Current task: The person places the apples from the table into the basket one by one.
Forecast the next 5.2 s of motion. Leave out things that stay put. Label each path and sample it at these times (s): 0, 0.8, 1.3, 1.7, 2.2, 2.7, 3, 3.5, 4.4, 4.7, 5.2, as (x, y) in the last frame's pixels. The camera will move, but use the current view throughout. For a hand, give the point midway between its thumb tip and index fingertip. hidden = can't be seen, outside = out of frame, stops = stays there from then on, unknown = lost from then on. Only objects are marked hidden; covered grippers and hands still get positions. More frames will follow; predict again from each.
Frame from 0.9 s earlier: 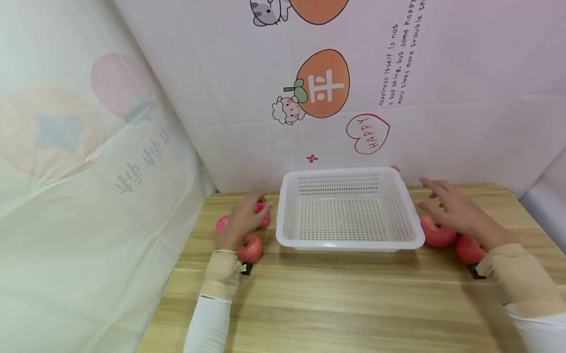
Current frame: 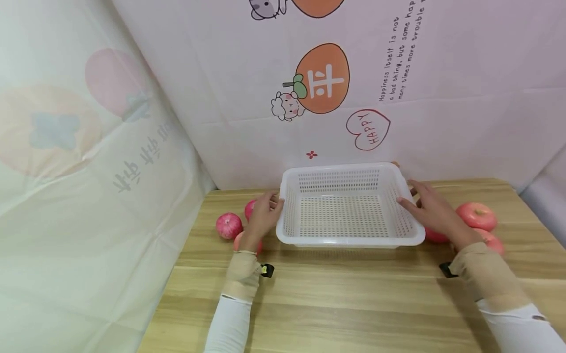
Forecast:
white perforated plastic basket: (346, 207) (346, 207) (346, 211) (347, 216) (346, 222) stops
left hand: (288, 196) (292, 198) (291, 202) (290, 205) (287, 211) (288, 216) (288, 215) (287, 214) (276, 202) (273, 197) (270, 194)
right hand: (408, 190) (408, 195) (409, 198) (411, 203) (413, 209) (412, 215) stops

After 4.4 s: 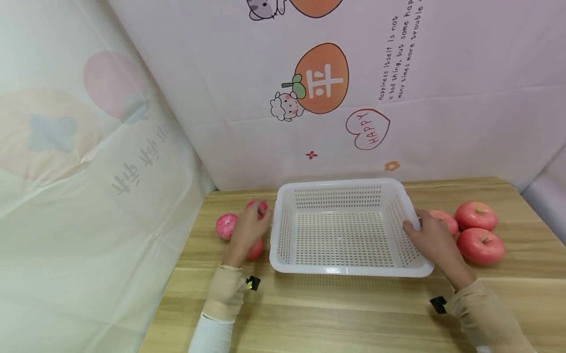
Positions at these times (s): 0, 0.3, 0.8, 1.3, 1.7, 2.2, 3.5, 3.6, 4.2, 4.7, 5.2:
small magenta apple: (257, 212) (257, 212) (257, 212) (257, 212) (257, 212) (258, 213) (257, 208) (257, 207) (256, 202) (256, 196) (257, 192)
left hand: (275, 205) (271, 199) (268, 196) (268, 197) (268, 201) (270, 207) (270, 204) (270, 203) (269, 199) (268, 194) (269, 189)

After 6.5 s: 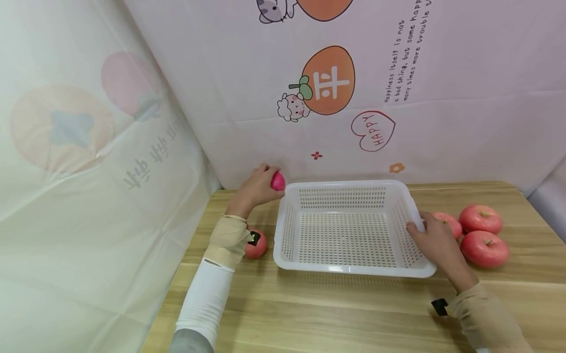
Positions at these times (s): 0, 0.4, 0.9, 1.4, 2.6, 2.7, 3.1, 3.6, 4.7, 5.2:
small magenta apple: (275, 182) (280, 182) (289, 181) (298, 182) (313, 185) (314, 185) (323, 187) (331, 187) (354, 192) (362, 195)
left hand: (287, 181) (293, 180) (302, 179) (310, 180) (326, 184) (327, 185) (335, 186) (343, 187) (367, 193) (374, 195)

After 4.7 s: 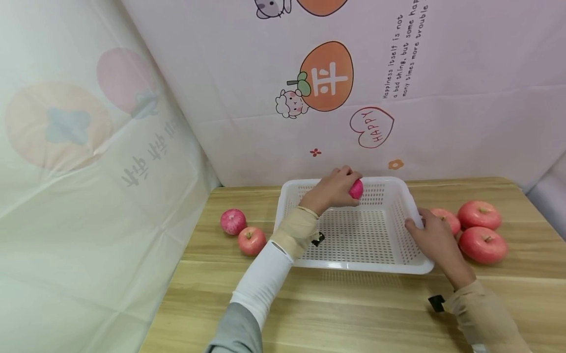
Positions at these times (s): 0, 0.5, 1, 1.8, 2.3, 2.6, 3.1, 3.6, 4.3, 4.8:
small magenta apple: (353, 189) (361, 192) (369, 195) (380, 200) (384, 204) (384, 207) (384, 210) stops
left hand: (366, 190) (373, 192) (381, 195) (393, 201) (397, 205) (397, 208) (398, 212) (399, 215) (403, 213) (403, 210)

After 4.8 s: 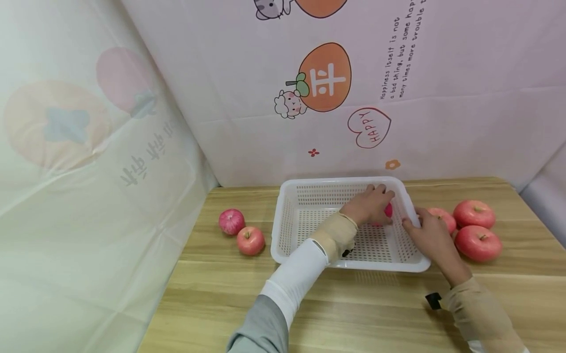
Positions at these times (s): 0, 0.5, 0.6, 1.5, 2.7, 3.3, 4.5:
left hand: (400, 210) (392, 205) (391, 204) (370, 194) (341, 186) (330, 184) (301, 187)

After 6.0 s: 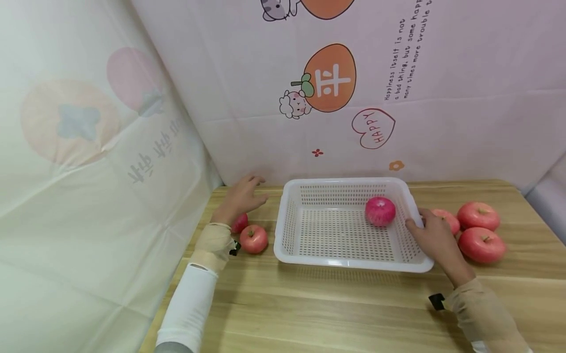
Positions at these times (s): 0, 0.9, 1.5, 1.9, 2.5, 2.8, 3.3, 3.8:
left hand: (271, 190) (252, 199) (250, 206) (250, 211) stops

